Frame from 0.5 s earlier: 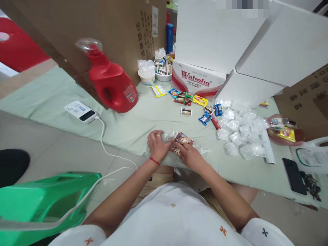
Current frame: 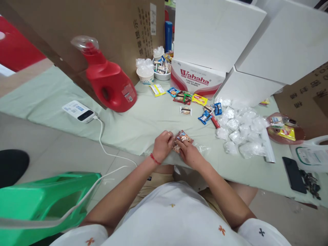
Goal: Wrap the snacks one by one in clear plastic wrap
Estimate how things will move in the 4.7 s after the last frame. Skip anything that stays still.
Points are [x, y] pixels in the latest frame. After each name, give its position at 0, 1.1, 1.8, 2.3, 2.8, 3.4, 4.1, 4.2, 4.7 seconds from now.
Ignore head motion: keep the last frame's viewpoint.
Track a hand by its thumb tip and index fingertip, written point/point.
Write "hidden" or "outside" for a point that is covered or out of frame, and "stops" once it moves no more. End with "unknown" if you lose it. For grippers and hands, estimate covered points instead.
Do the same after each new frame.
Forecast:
brown snack packets in clear plastic wrap: [181, 140] [184, 139] [187, 142] [185, 142] [183, 141] [185, 143] [185, 140] [186, 139] [191, 138]
left hand: [174, 138]/[174, 142] [182, 144]/[184, 141] [186, 148]/[186, 141] [183, 152]/[189, 144] [181, 142]/[183, 143] [182, 137]/[183, 137] [182, 141]/[182, 143] [181, 140]/[180, 139] [186, 143]/[187, 143]
right hand: [180, 151]/[175, 142] [182, 152]/[175, 146] [196, 151]/[198, 155] [190, 138]/[194, 138] [197, 132]/[192, 136] [200, 133]/[194, 135] [197, 133]/[193, 136] [197, 132]/[193, 135] [199, 137]/[196, 138]

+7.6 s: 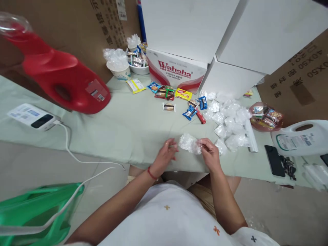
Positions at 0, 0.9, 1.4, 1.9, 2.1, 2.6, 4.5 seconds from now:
yellow and white snack packet: [136, 86] [136, 86] [146, 86] [168, 93] stops
white paper cup with blue pattern: [119, 70] [119, 70] [119, 70] [119, 70] [118, 69] [193, 95] [235, 94]
left hand: [177, 146]/[177, 143] [131, 97]/[134, 97] [154, 89]/[151, 86] [143, 75]/[136, 67] [134, 73]/[127, 73] [192, 97]/[189, 98] unknown
right hand: [199, 144]/[196, 143] [198, 147]/[197, 146] [197, 147]/[195, 146] [197, 147]/[196, 146] [197, 147]/[195, 146] [197, 146]/[195, 146] [239, 101]/[241, 107]

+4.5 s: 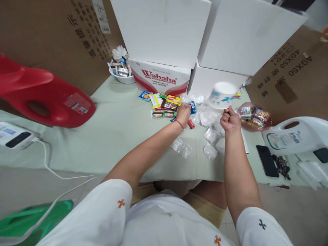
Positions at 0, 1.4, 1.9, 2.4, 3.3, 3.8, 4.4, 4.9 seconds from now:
white paper cup with blue pattern: [222, 96] [273, 80] [248, 83] stops
white plastic bowl: [124, 74] [124, 74] [124, 74] [120, 74] [165, 97] [172, 85] [249, 151] [264, 137]
right hand: [225, 103]/[228, 109] [278, 71]/[274, 84] unknown

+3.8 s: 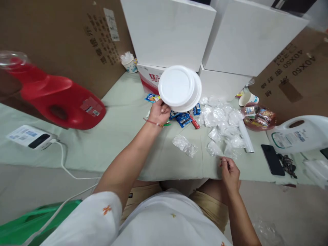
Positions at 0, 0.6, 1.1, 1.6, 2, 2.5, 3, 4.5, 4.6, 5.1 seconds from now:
clear plastic wrap sheet: [184, 145] [184, 145] [184, 145] [184, 145] [184, 145] [184, 146] [178, 154] [174, 154] stops
white plastic bowl: [179, 88] [255, 150] [268, 136] [263, 125] [259, 115] stops
left hand: [165, 99]/[162, 101] [183, 152]/[184, 153] [178, 154]/[178, 157] [177, 155]/[179, 157] [170, 150]/[172, 151] [174, 141]/[172, 140] [179, 157]/[178, 160] [151, 144]/[150, 146] [153, 145]/[150, 147] [146, 146]/[142, 140]
right hand: [224, 159]/[220, 160] [252, 167]/[249, 167] [256, 140]/[254, 141] unknown

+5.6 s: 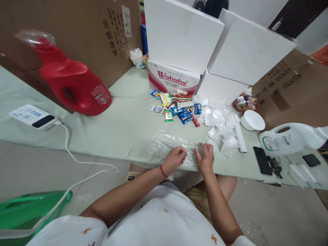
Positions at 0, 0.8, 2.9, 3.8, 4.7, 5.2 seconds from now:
clear plastic wrap sheet: [173, 147] [172, 150] [172, 150] [177, 151] [180, 149] [174, 150]
left hand: [190, 152]/[185, 156] [190, 153]/[185, 155] [148, 135]/[147, 143] [161, 145]/[159, 139] [169, 135]/[170, 135] [168, 141]/[168, 130]
right hand: [196, 149]/[197, 145] [193, 155]/[192, 152] [195, 141]/[194, 142] [189, 130]/[191, 133] unknown

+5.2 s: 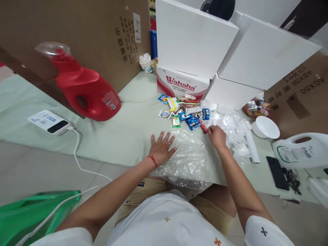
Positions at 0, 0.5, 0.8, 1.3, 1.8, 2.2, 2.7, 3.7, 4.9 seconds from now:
clear plastic wrap sheet: [187, 157] [187, 157] [187, 157] [187, 157] [187, 157] [187, 157] [187, 157] [186, 147] [181, 152]
bunch of red and white snack sticks: [191, 106] [191, 106] [190, 104] [192, 103] [186, 149] [181, 152] [181, 151] [184, 152] [179, 151]
left hand: [175, 147]/[175, 136] [175, 149]/[175, 138] [174, 149]/[175, 138] [174, 148]/[174, 138] [171, 145]/[174, 138] [171, 145]/[174, 137] [168, 143]/[171, 137] [168, 138]/[168, 136] [182, 157]/[184, 155]
right hand: [208, 129]/[207, 129] [196, 114]/[194, 108] [194, 109]/[191, 100] [194, 110]/[194, 102] [190, 155]/[186, 146] [184, 160]/[180, 147] [185, 165]/[184, 151] [206, 153]/[206, 156] [184, 162]/[182, 159]

